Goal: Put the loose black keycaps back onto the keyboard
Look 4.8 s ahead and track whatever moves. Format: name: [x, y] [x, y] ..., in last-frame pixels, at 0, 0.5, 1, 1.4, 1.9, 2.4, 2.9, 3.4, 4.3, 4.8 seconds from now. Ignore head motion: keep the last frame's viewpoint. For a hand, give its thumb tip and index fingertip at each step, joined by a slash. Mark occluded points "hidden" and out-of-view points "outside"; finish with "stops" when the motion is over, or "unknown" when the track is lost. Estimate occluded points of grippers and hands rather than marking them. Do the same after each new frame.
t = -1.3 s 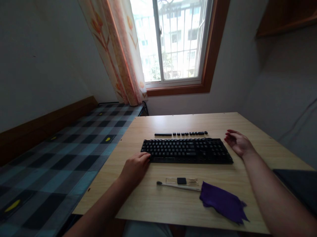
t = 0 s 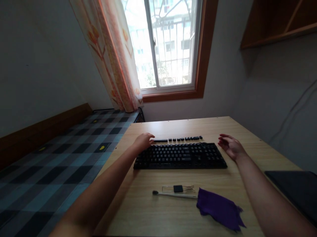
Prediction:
black spacebar keycap: [159, 141] [158, 137] [161, 159] [164, 164] [163, 164] stops
left hand: [153, 141]/[155, 139] [155, 139]/[158, 138] [155, 162]/[159, 159] [159, 166]/[162, 164] [157, 167]/[160, 164] [153, 166]/[156, 166] stops
right hand: [221, 138]/[222, 135] [221, 138]/[221, 135] [187, 152]/[183, 150] [172, 167]/[171, 164] [171, 166]/[170, 166] [171, 166]/[171, 168] [172, 167]/[170, 168] [172, 167]/[169, 167] [172, 167]/[173, 170] [174, 168]/[172, 168]

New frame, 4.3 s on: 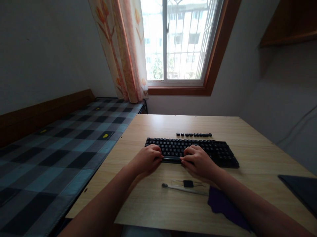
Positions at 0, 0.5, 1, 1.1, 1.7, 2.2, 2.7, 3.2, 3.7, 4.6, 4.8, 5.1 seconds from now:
left hand: [162, 158]/[162, 160] [161, 159]/[163, 159] [164, 160]/[165, 161] [164, 160]/[165, 161] [163, 161]/[166, 158] [161, 156]/[165, 152] [159, 153]/[162, 150] [159, 152]/[162, 150] [157, 158]/[161, 157] stops
right hand: [182, 161]/[182, 163] [184, 162]/[182, 161] [187, 160]/[183, 163] [187, 161]/[183, 163] [183, 160]/[181, 157] [184, 159]/[182, 155] [181, 157]/[179, 156] [182, 155]/[178, 154] [180, 160]/[178, 160] [180, 159]/[177, 161] [180, 160]/[178, 162] [180, 160]/[178, 164]

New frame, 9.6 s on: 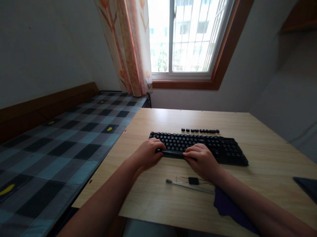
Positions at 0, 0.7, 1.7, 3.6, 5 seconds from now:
small black keycap: [183, 130] [183, 130] [183, 130] [189, 152] [188, 154]
left hand: [161, 153]/[165, 150] [161, 153]/[165, 152] [170, 159]/[173, 153] [188, 155]/[190, 153] [188, 154]/[189, 154]
right hand: [185, 156]/[183, 157] [184, 156]/[183, 158] [212, 137]/[206, 137] [244, 134]/[239, 131] [243, 134]/[237, 131]

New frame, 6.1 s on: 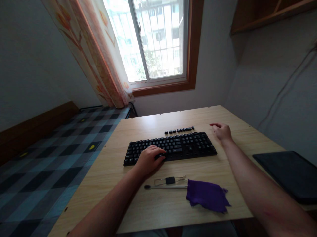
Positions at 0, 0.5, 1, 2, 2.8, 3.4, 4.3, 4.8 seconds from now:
small black keycap: [166, 132] [166, 132] [166, 132] [166, 132] [168, 152] [171, 157] stops
left hand: [164, 157]/[166, 154] [166, 159]/[168, 158] [168, 161]/[169, 160] [165, 132]/[165, 130] [168, 154]/[171, 151] [171, 158]/[172, 157] stops

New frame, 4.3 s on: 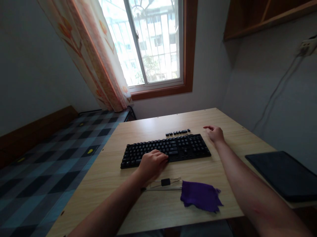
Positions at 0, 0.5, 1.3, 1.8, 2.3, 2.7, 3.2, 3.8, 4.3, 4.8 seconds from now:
small black keycap: [167, 134] [167, 134] [167, 134] [167, 134] [167, 134] [167, 134] [167, 134] [167, 134] [166, 131] [181, 129]
left hand: [167, 160]/[168, 159] [166, 159]/[167, 160] [164, 159]/[166, 155] [166, 159]/[168, 158] [165, 158]/[168, 156] [167, 160]/[168, 160] [166, 161]/[167, 160] [163, 132]/[164, 131] [165, 132]/[167, 132] [179, 130]/[180, 128]
right hand: [207, 130]/[204, 128] [207, 130]/[204, 128] [207, 130]/[204, 128] [207, 130]/[204, 128] [207, 129]/[204, 128] [208, 130]/[204, 128] [207, 129]/[203, 128] [207, 129]/[203, 128] [206, 128]/[202, 127] [186, 134]/[185, 130]

